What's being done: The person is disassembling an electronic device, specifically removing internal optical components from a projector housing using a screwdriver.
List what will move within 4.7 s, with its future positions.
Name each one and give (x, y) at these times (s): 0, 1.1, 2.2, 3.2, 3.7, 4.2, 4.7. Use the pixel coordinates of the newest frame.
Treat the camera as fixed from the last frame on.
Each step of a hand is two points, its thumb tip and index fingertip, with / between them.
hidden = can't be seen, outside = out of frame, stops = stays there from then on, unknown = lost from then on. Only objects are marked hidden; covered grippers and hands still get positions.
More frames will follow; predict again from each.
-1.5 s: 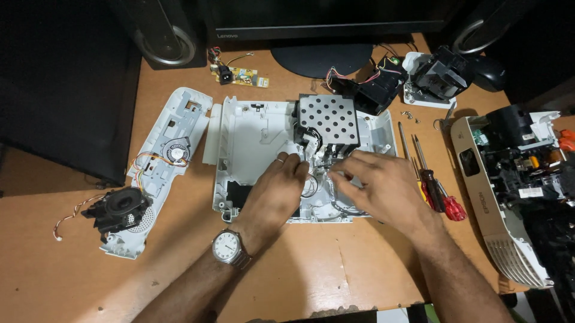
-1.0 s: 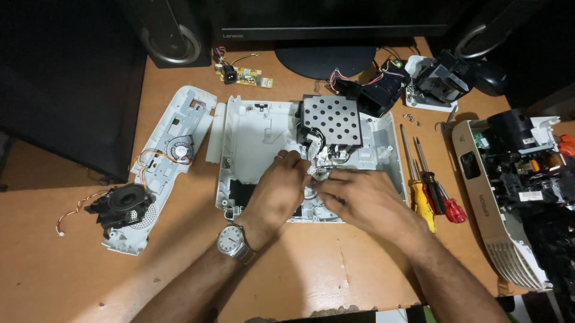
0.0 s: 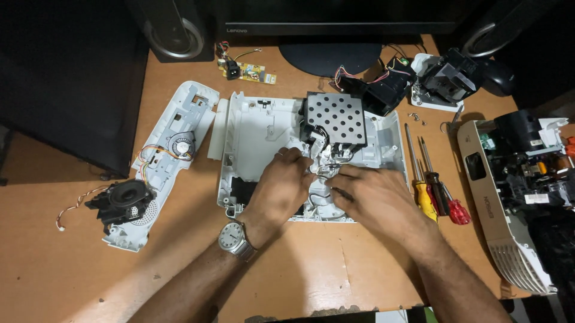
black plastic housing with colored wires: (379, 90) (379, 90) (379, 90) (381, 85) (422, 128) (358, 183) (367, 229)
left hand: (316, 172)/(310, 166) (318, 169)/(317, 165) (314, 176)/(315, 173) (318, 179)/(321, 170) (353, 203)/(325, 141) (328, 206)/(322, 154) (336, 252)/(339, 208)
right hand: (334, 197)/(335, 194) (360, 164)/(358, 161) (370, 176)/(363, 169) (375, 103)/(402, 49) (368, 169)/(480, 99) (342, 232)/(417, 177) (410, 176)/(405, 168)

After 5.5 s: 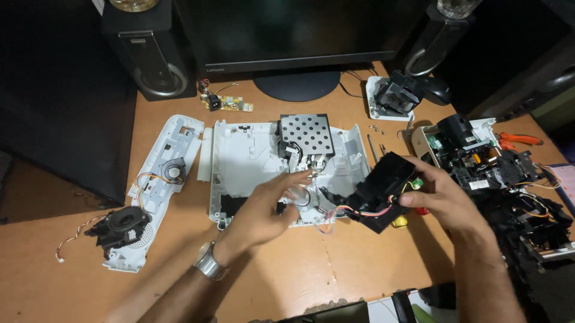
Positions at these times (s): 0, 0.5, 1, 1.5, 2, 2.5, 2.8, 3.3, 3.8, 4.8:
black plastic housing with colored wires: (377, 193) (366, 198) (341, 192) (338, 183) (343, 181) stops
left hand: (289, 211)/(311, 172) (325, 183)/(332, 180) (298, 182)/(319, 175) (302, 183)/(312, 169) (298, 188)/(311, 181) (289, 186)/(318, 170) (291, 187)/(315, 177) (296, 194)/(309, 187) (295, 201)/(307, 188) (301, 193)/(301, 187)
right hand: (396, 207)/(388, 168) (387, 216)/(377, 163) (359, 208)/(358, 166) (338, 198)/(355, 159) (337, 196)/(358, 159) (339, 196)/(360, 163) (339, 198)/(360, 163) (335, 202)/(359, 162) (334, 206)/(357, 164) (336, 211)/(355, 165)

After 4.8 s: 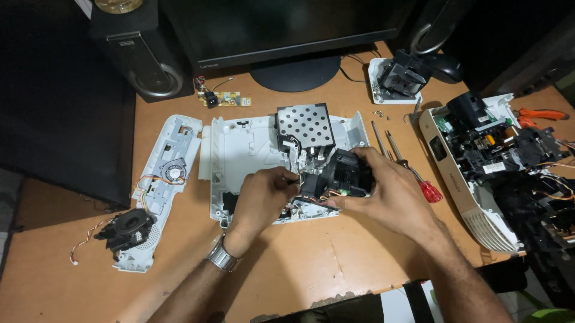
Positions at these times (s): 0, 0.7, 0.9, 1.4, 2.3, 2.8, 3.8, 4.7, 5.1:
left hand: (298, 189)/(299, 182) (297, 186)/(297, 181) (296, 186)/(297, 185) (293, 182)/(303, 186) (303, 185)/(305, 180) (301, 196)/(290, 196) (301, 198)/(293, 200) (292, 191)/(289, 190) (290, 188)/(289, 184)

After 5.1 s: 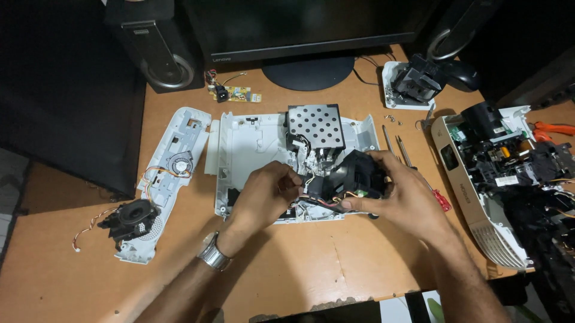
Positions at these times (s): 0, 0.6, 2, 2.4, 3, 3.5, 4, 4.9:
left hand: (298, 187)/(297, 184) (306, 189)/(303, 180) (310, 186)/(314, 174) (311, 186)/(316, 175) (311, 184)/(318, 176) (311, 182)/(316, 177) (308, 176)/(316, 173) (312, 186)/(315, 177)
right hand: (347, 208)/(365, 159) (354, 185)/(365, 146) (410, 122)/(407, 113) (402, 124)/(401, 119) (422, 162)/(419, 157) (428, 177)/(431, 173) (427, 177)/(427, 172) (394, 158)/(402, 155)

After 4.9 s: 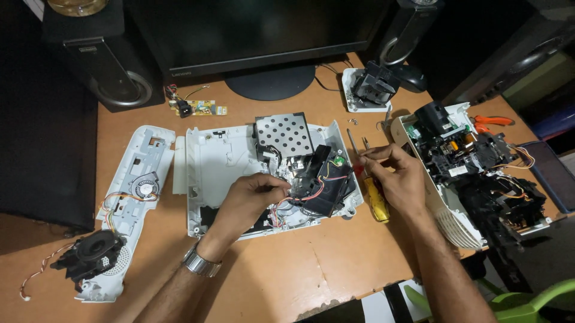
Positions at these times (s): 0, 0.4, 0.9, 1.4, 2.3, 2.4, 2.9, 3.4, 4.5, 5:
black plastic housing with colored wires: (323, 182) (322, 182) (322, 182) (323, 181) (323, 181) (322, 181) (323, 182) (318, 183) (304, 189) (304, 192)
small thin metal pin: (377, 161) (379, 158) (375, 159) (373, 157) (364, 154) (363, 154) (362, 155) (359, 155) hidden hidden
left hand: (286, 195)/(288, 186) (286, 194)/(288, 187) (287, 191)/(290, 186) (289, 195)/(293, 185) (292, 209)/(292, 187) stops
right hand: (361, 160)/(367, 157) (361, 157)/(370, 155) (361, 157)/(369, 154) (355, 157)/(367, 153) (357, 163)/(368, 152) (356, 163)/(367, 152) (354, 164)/(363, 154) (355, 161)/(362, 155) (298, 192)/(295, 191) (297, 195)/(299, 195)

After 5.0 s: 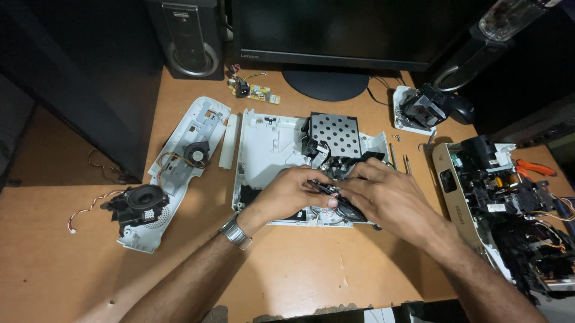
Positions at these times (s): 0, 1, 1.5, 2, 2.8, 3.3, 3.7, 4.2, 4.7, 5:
small thin metal pin: hidden (355, 182) (345, 179) (345, 171) (350, 165) (348, 175) (347, 173) (341, 175) (344, 173) (345, 172)
left hand: (336, 206)/(331, 184) (337, 206)/(332, 183) (337, 206)/(331, 185) (338, 206)/(335, 187) (337, 206)/(333, 184) (338, 207)/(333, 187) (336, 206)/(331, 186) (336, 206)/(332, 188) (335, 189)/(332, 192) (331, 192)/(333, 189)
right hand: (347, 194)/(348, 195) (343, 187)/(350, 189) (336, 185)/(342, 188) (331, 179)/(342, 181) (335, 176)/(332, 170) (334, 190)/(328, 192) (337, 184)/(328, 187) (334, 183)/(329, 188) stops

